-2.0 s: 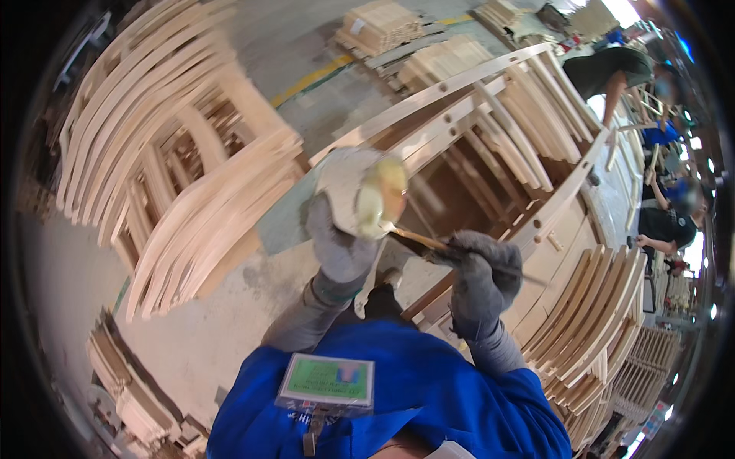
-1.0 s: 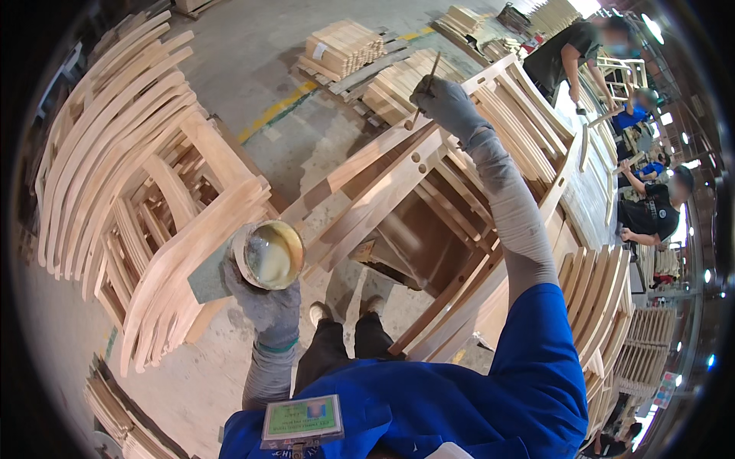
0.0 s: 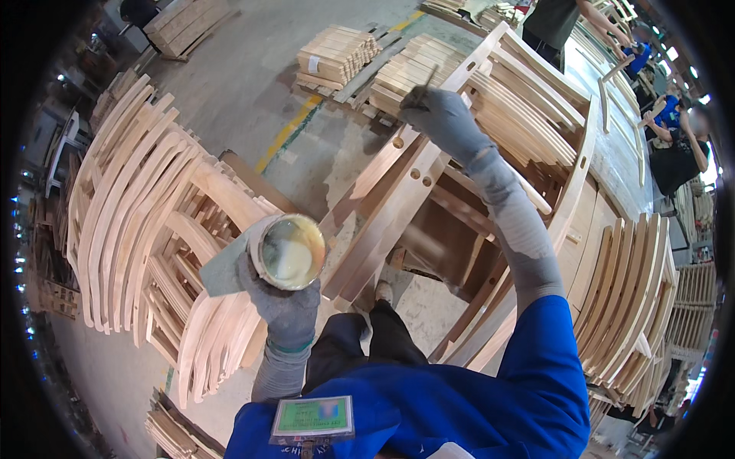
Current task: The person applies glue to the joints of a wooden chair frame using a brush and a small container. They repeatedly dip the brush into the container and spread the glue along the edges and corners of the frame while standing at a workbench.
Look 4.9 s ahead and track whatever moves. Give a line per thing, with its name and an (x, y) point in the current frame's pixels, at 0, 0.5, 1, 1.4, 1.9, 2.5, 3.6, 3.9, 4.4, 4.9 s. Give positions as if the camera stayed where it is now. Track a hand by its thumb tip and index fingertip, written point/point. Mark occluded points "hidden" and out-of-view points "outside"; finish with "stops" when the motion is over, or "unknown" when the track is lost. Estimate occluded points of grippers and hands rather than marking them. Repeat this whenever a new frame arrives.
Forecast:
small white glue cup: (287, 250) (302, 186) (314, 159) (346, 132) (315, 138) (291, 145) (295, 139) (334, 122) (375, 138) (409, 148)
thin wooden glue brush: (420, 98) (399, 213) (390, 237) (440, 221) (509, 47) (504, 49) (502, 46) (507, 55) (458, 227) (486, 279)
left hand: (311, 267)/(255, 243) (248, 190)/(286, 158) (245, 170)/(292, 135) (309, 170)/(313, 125) (342, 158)/(292, 124) (311, 158)/(273, 132) (323, 156)/(274, 120) (365, 153)/(308, 103) (312, 155)/(357, 114) (342, 155)/(386, 122)
right hand: (404, 112)/(406, 111) (364, 208)/(368, 191) (393, 255)/(403, 237) (437, 231)/(452, 212) (509, 35)/(507, 40) (500, 39)/(495, 45) (488, 43)/(488, 48) (520, 49)/(512, 47) (447, 257)/(452, 237) (476, 288)/(484, 286)

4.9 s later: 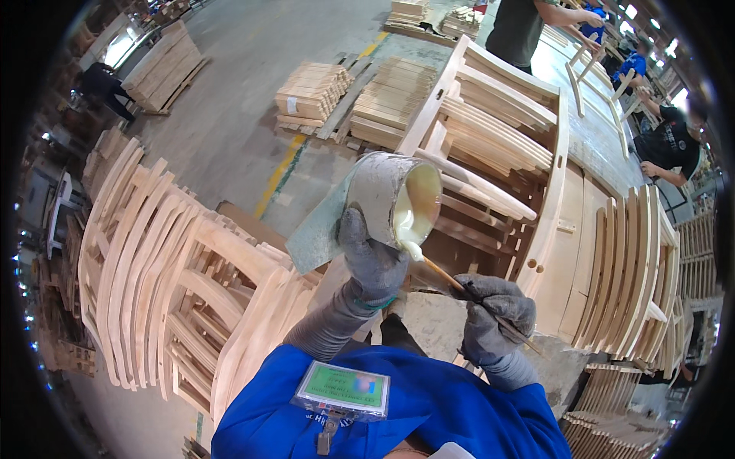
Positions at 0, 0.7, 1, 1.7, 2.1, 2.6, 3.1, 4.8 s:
small white glue cup: (395, 200) (345, 195) (337, 193) (328, 196) (320, 199) (313, 207) (314, 208) (512, 369)
thin wooden glue brush: (475, 301) (584, 142) (582, 140) (570, 136) (570, 138) (564, 180) (593, 185) (566, 416)
left hand: (340, 218)/(372, 178) (365, 209)/(321, 179) (364, 210)/(318, 178) (349, 206)/(309, 180) (344, 211)/(299, 185) (334, 220)/(284, 199) (338, 219)/(288, 194) (496, 357)/(524, 344)
right hand: (469, 309)/(474, 307) (573, 138)/(576, 145) (571, 135)/(575, 141) (560, 139)/(568, 141) (559, 139)/(568, 144) (557, 179)/(558, 175) (590, 178)/(591, 175) (567, 420)/(572, 412)

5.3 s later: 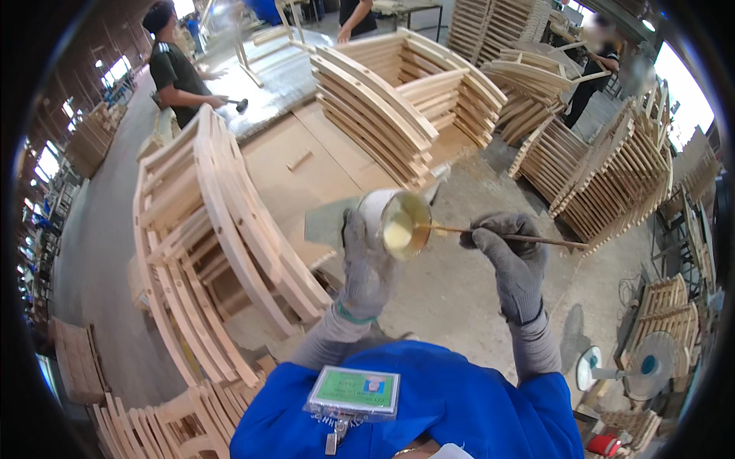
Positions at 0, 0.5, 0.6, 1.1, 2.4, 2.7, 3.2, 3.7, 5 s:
small white glue cup: (395, 223) (428, 133) (414, 112) (407, 63) (353, 108) (352, 105) (358, 95) (382, 82) (427, 62)
thin wooden glue brush: (501, 235) (487, 169) (485, 156) (455, 73) (359, 53) (360, 54) (354, 54) (407, 36) (467, 35)
left hand: (351, 216)/(385, 196) (393, 138)/(415, 125) (385, 119)/(405, 107) (376, 63)/(392, 57) (343, 112)/(335, 109) (343, 109)/(335, 106) (351, 98)/(340, 95) (384, 86)/(365, 88) (424, 61)/(413, 60)
right hand: (479, 237)/(483, 226) (484, 175)/(485, 167) (481, 160)/(481, 153) (454, 76)/(455, 71) (355, 58)/(356, 59) (356, 59)/(357, 59) (357, 62)/(356, 63) (407, 40)/(401, 40) (463, 33)/(463, 37)

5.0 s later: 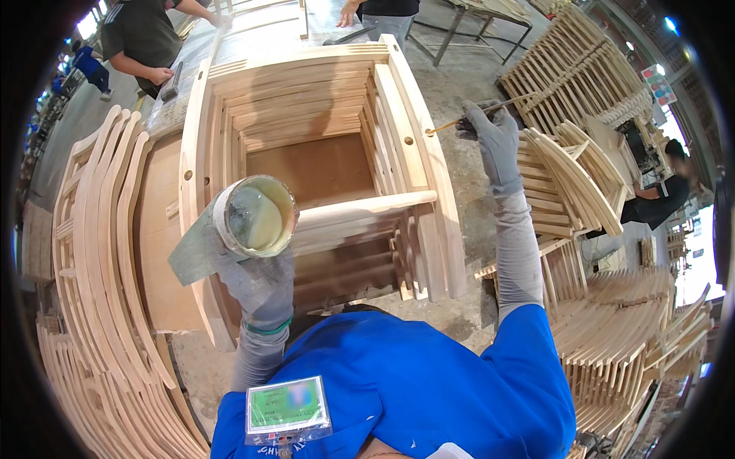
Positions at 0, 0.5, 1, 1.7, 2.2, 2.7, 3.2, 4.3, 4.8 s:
small white glue cup: (255, 217) (233, 225) (234, 222) (213, 218) (148, 211) (111, 205) (120, 187) (144, 205) (144, 207)
thin wooden glue brush: (481, 111) (454, 105) (455, 101) (400, 134) (234, 226) (201, 211) (182, 138) (204, 41) (194, 48)
left hand: (217, 241)/(224, 204) (191, 242)/(205, 207) (189, 242)/(202, 209) (170, 239)/(192, 196) (110, 240)/(127, 189) (86, 237)/(96, 188) (111, 209)/(108, 179) (124, 227)/(130, 209) (121, 229)/(128, 207)
right hand: (470, 104)/(469, 112) (443, 107)/(447, 112) (437, 103)/(444, 105) (399, 134)/(399, 122) (217, 241)/(204, 224) (203, 223)/(201, 204) (191, 119)/(197, 116) (193, 46)/(201, 49) (188, 61)/(193, 58)

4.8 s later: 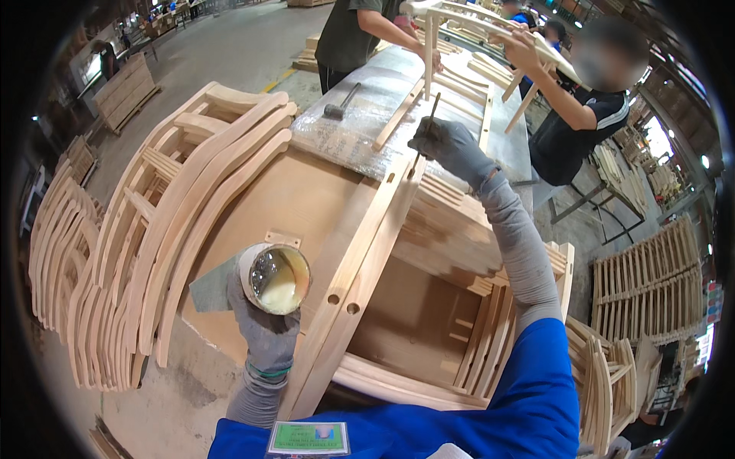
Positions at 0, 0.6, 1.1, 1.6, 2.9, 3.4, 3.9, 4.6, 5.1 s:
small white glue cup: (274, 278) (285, 281) (297, 357) (313, 387) (315, 334) (303, 339) (307, 336) (274, 382) (270, 371)
thin wooden glue brush: (426, 132) (457, 127) (454, 427) outside (599, 251) (590, 244) (592, 245) (587, 320) (526, 400)
stack of short square wooden chair frames: (423, 298) (423, 298) (423, 298) (423, 298) (423, 298) (423, 298) (423, 298) (423, 298) (430, 327)
left hand: (233, 282)/(252, 257) (272, 302)/(249, 264) (326, 352)/(236, 381) (336, 391)/(255, 411) (350, 345)/(306, 313) (334, 344)/(301, 315) (338, 342)/(296, 315) (310, 389)/(261, 364) (294, 389)/(257, 344)
right hand: (413, 143)/(417, 141) (443, 137)/(437, 129) (406, 432)/(421, 423) outside (593, 245)/(590, 249) (583, 244)/(587, 246) (584, 243)/(585, 247) (583, 321)/(584, 312) (507, 402)/(536, 381)

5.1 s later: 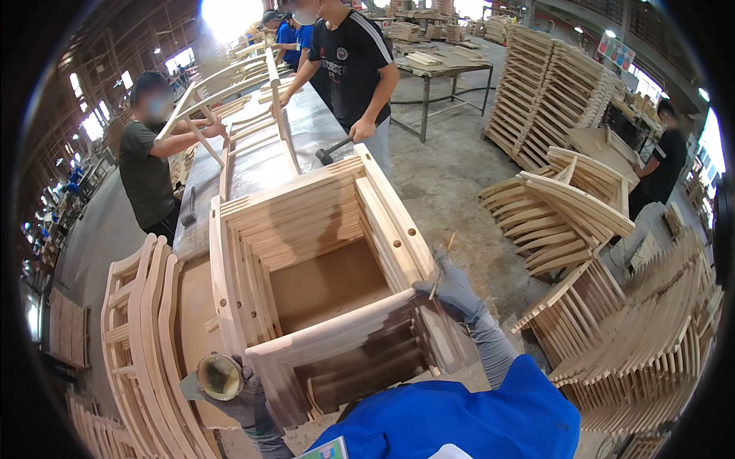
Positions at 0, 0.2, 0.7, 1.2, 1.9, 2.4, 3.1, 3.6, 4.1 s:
small white glue cup: (219, 376) (220, 379) (226, 377) (227, 379) (227, 378) (223, 383) (152, 451) (127, 453) (121, 447)
thin wooden glue brush: (442, 266) (443, 271) (442, 285) (446, 274) (449, 274) (424, 234) (138, 434) (117, 437) (123, 433)
stack of short square wooden chair frames: (333, 287) (338, 290) (331, 291) (328, 292) (334, 290) (317, 298) (298, 283) stops
left hand: (237, 378)/(204, 365) (216, 386)/(210, 362) (206, 392)/(214, 364) (207, 392)/(220, 365) (207, 392)/(218, 362) (207, 396)/(209, 367) (167, 457)/(144, 458) (140, 456)/outside (131, 447)/outside
right hand: (418, 281)/(438, 247) (418, 288)/(439, 252) (423, 287)/(430, 258) (424, 284)/(429, 255) (432, 277)/(437, 253) (419, 236)/(416, 211) (148, 446)/(135, 436) (122, 443)/(116, 437) (125, 435)/(121, 429)

